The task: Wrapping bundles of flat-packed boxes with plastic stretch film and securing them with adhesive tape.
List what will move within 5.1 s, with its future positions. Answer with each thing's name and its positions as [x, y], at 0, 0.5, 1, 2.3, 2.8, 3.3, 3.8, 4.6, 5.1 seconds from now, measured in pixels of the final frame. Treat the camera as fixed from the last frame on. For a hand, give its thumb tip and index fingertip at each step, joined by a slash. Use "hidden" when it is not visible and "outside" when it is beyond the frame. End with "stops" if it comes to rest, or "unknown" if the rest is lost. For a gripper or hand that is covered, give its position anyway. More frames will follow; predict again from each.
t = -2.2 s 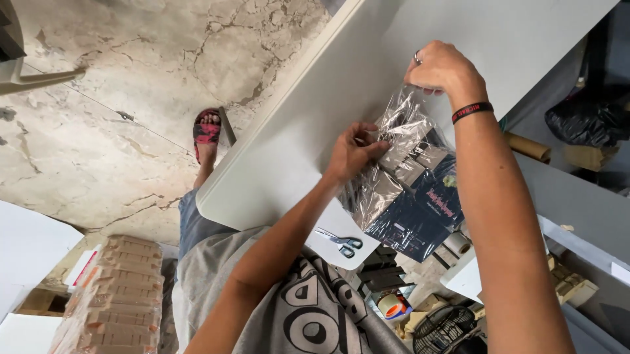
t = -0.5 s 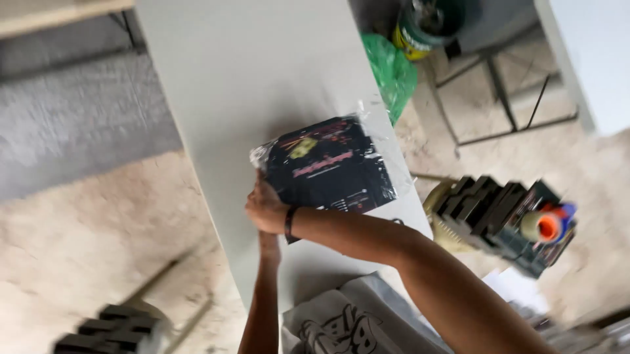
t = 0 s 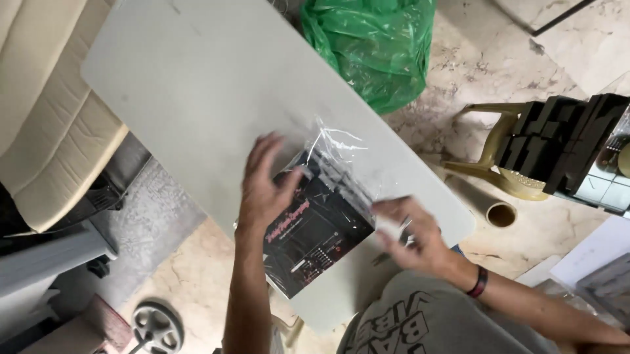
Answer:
film-wrapped bundle of flat black boxes: [310, 221] [330, 210] [324, 202] [324, 206] [320, 207] [318, 207] [326, 202] stops
left hand: [299, 169]/[283, 138] [375, 154]/[378, 140] [375, 145]/[369, 147] [321, 121]/[317, 99] [312, 108]/[316, 103] [342, 169]/[337, 176] [328, 122]/[327, 89] [313, 104]/[323, 104] [307, 107]/[319, 101]
right hand: [374, 232]/[371, 211] [423, 190]/[407, 198] [363, 176]/[361, 184] [345, 148]/[345, 140] [331, 131]/[340, 135] [336, 134]/[339, 140] [342, 123]/[347, 118] [341, 148]/[346, 139] [342, 129]/[343, 131]

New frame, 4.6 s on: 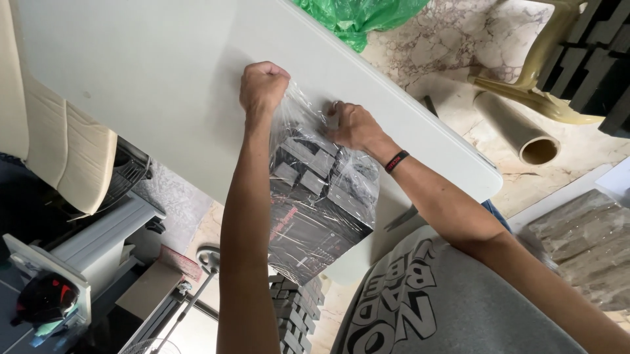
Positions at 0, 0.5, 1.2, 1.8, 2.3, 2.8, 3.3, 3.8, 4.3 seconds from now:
film-wrapped bundle of flat black boxes: [315, 205] [314, 203] [314, 203] [314, 205] [313, 205] [313, 203] [307, 207] [305, 206] [310, 219]
left hand: [278, 84]/[290, 79] [271, 89]/[284, 78] [285, 85]/[288, 66] [307, 149]/[303, 153] [290, 116]/[295, 109] [279, 114]/[279, 124] [334, 132]/[339, 129] [339, 169]/[329, 157] [272, 208]/[261, 197]
right hand: [323, 131]/[330, 114] [320, 107]/[321, 111] [327, 112]/[336, 121] [310, 126]/[307, 125] [317, 129]/[310, 126] [319, 154]/[317, 150] [326, 155]/[318, 153] [345, 159]/[330, 157] [352, 139]/[342, 127]

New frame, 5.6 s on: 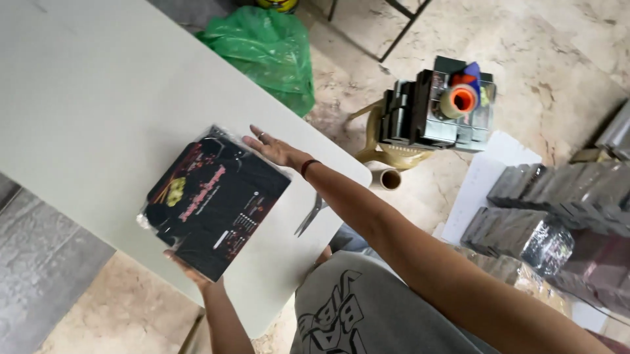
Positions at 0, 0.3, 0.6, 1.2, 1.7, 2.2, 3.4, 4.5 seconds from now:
film-wrapped bundle of flat black boxes: [215, 205] [216, 202] [218, 192] stops
teal-handled scissors: [315, 209] [319, 202] [320, 206] [491, 115] [480, 95] stops
blue and orange tape dispenser with tape roll: [462, 94] [462, 94] [462, 94] [462, 94] [460, 87] [424, 100] [316, 176] [140, 188]
left hand: [163, 260]/[170, 231] [182, 266]/[187, 245] [247, 275]/[242, 271] [317, 266]/[290, 263] [329, 282]/[319, 281] [215, 306]/[209, 285] [262, 246]/[273, 240] [98, 125]/[107, 124]
right hand: [246, 136]/[249, 130] [333, 200]/[315, 174] [339, 205]/[330, 197] [484, 114]/[493, 123] [452, 90]/[469, 87] [427, 107]/[428, 76] [325, 173]/[315, 139] [182, 202]/[171, 163]

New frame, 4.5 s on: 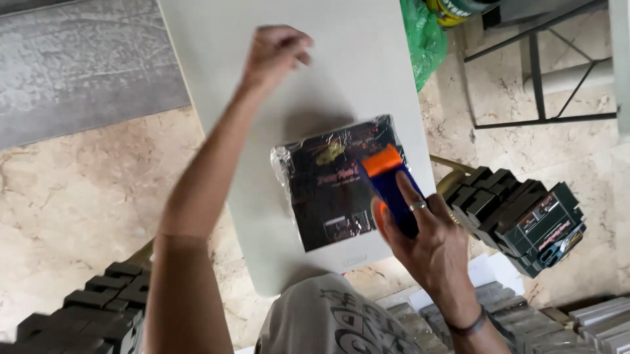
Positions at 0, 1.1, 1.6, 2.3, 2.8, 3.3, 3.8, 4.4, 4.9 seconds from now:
film-wrapped bundle of flat black boxes: [343, 183] [357, 181] [348, 171] [363, 203] [365, 203] [345, 150] [354, 183] stops
blue and orange tape dispenser with tape roll: [392, 192] [374, 103] [379, 215] [411, 339] [382, 270] [410, 296] [388, 300] [302, 257] [279, 242]
left hand: [312, 52]/[318, 56] [361, 237]/[359, 180] [356, 234]/[352, 182] [355, 233]/[373, 197] [402, 274]/[404, 256] [362, 206]/[360, 199] [359, 290]/[359, 265] [250, 206]/[254, 201] [275, 200]/[278, 194]
right hand: [378, 208]/[401, 170] [355, 75]/[374, 73] [373, 218]/[385, 190] [398, 337]/[412, 313] [370, 279]/[375, 260] [393, 276]/[391, 274] [401, 297]/[383, 284] [338, 256]/[302, 222] [293, 238]/[283, 206]

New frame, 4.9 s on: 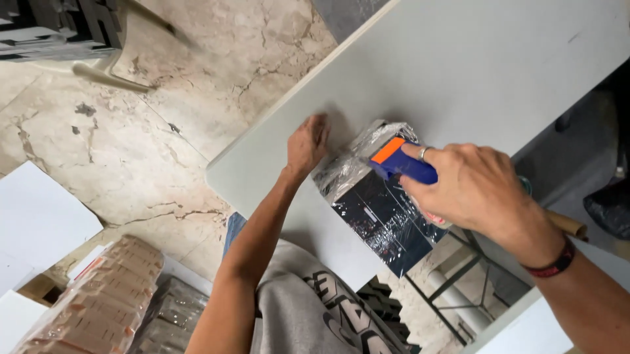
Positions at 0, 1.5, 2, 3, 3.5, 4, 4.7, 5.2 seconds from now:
film-wrapped bundle of flat black boxes: [384, 199] [391, 190] [403, 195] [369, 179] [406, 201] [395, 198] [365, 206] [373, 211]
blue and orange tape dispenser with tape roll: [407, 169] [478, 281] [454, 272] [502, 343] [441, 342] [434, 242] [439, 262] [452, 214]
left hand: [335, 131]/[336, 130] [376, 251]/[389, 214] [403, 272]/[409, 229] [420, 244]/[421, 229] [438, 282]/[435, 271] [383, 159]/[376, 146] [343, 134]/[335, 121] [410, 169]/[377, 138]
right hand: [409, 179]/[412, 150] [475, 301]/[482, 273] [450, 284]/[455, 272] [503, 328]/[498, 326] [450, 353]/[448, 336] [431, 246]/[432, 227] [432, 266]/[434, 240] [449, 221]/[446, 200]

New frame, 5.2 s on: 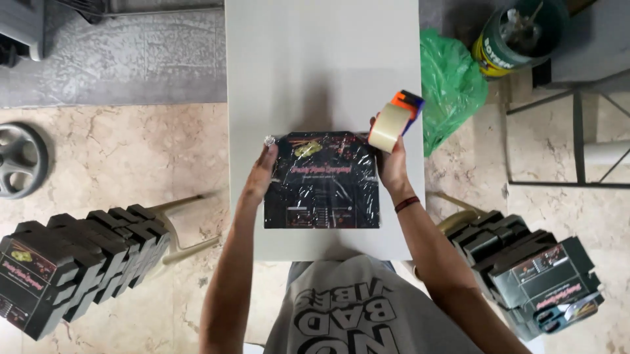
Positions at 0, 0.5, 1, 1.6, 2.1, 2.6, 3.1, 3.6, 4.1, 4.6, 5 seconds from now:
film-wrapped bundle of flat black boxes: [322, 181] [326, 174] [326, 174] [326, 174] [326, 174] [326, 174] [332, 177] [318, 184] [326, 177] [340, 174] [330, 179]
blue and orange tape dispenser with tape roll: [396, 120] [426, 127] [289, 281] [236, 149] [249, 143] [265, 131] [290, 104] [381, 100] [424, 160] [402, 232] [366, 244]
left hand: [275, 140]/[265, 142] [245, 167]/[231, 158] [266, 277]/[270, 264] [232, 255]/[237, 254] [295, 241]/[300, 241] [294, 229]/[294, 228] [286, 184]/[277, 190] [275, 202]/[278, 220] [277, 190]/[280, 205] [294, 188]/[281, 198] [296, 189]/[278, 191]
right hand: [397, 127]/[382, 116] [412, 136]/[417, 112] [310, 284]/[288, 276] [241, 149]/[225, 149] [245, 148]/[242, 152] [258, 134]/[257, 136] [282, 107]/[280, 106] [375, 96]/[370, 95] [426, 151]/[424, 153] [404, 228]/[409, 221] [374, 246]/[377, 241]

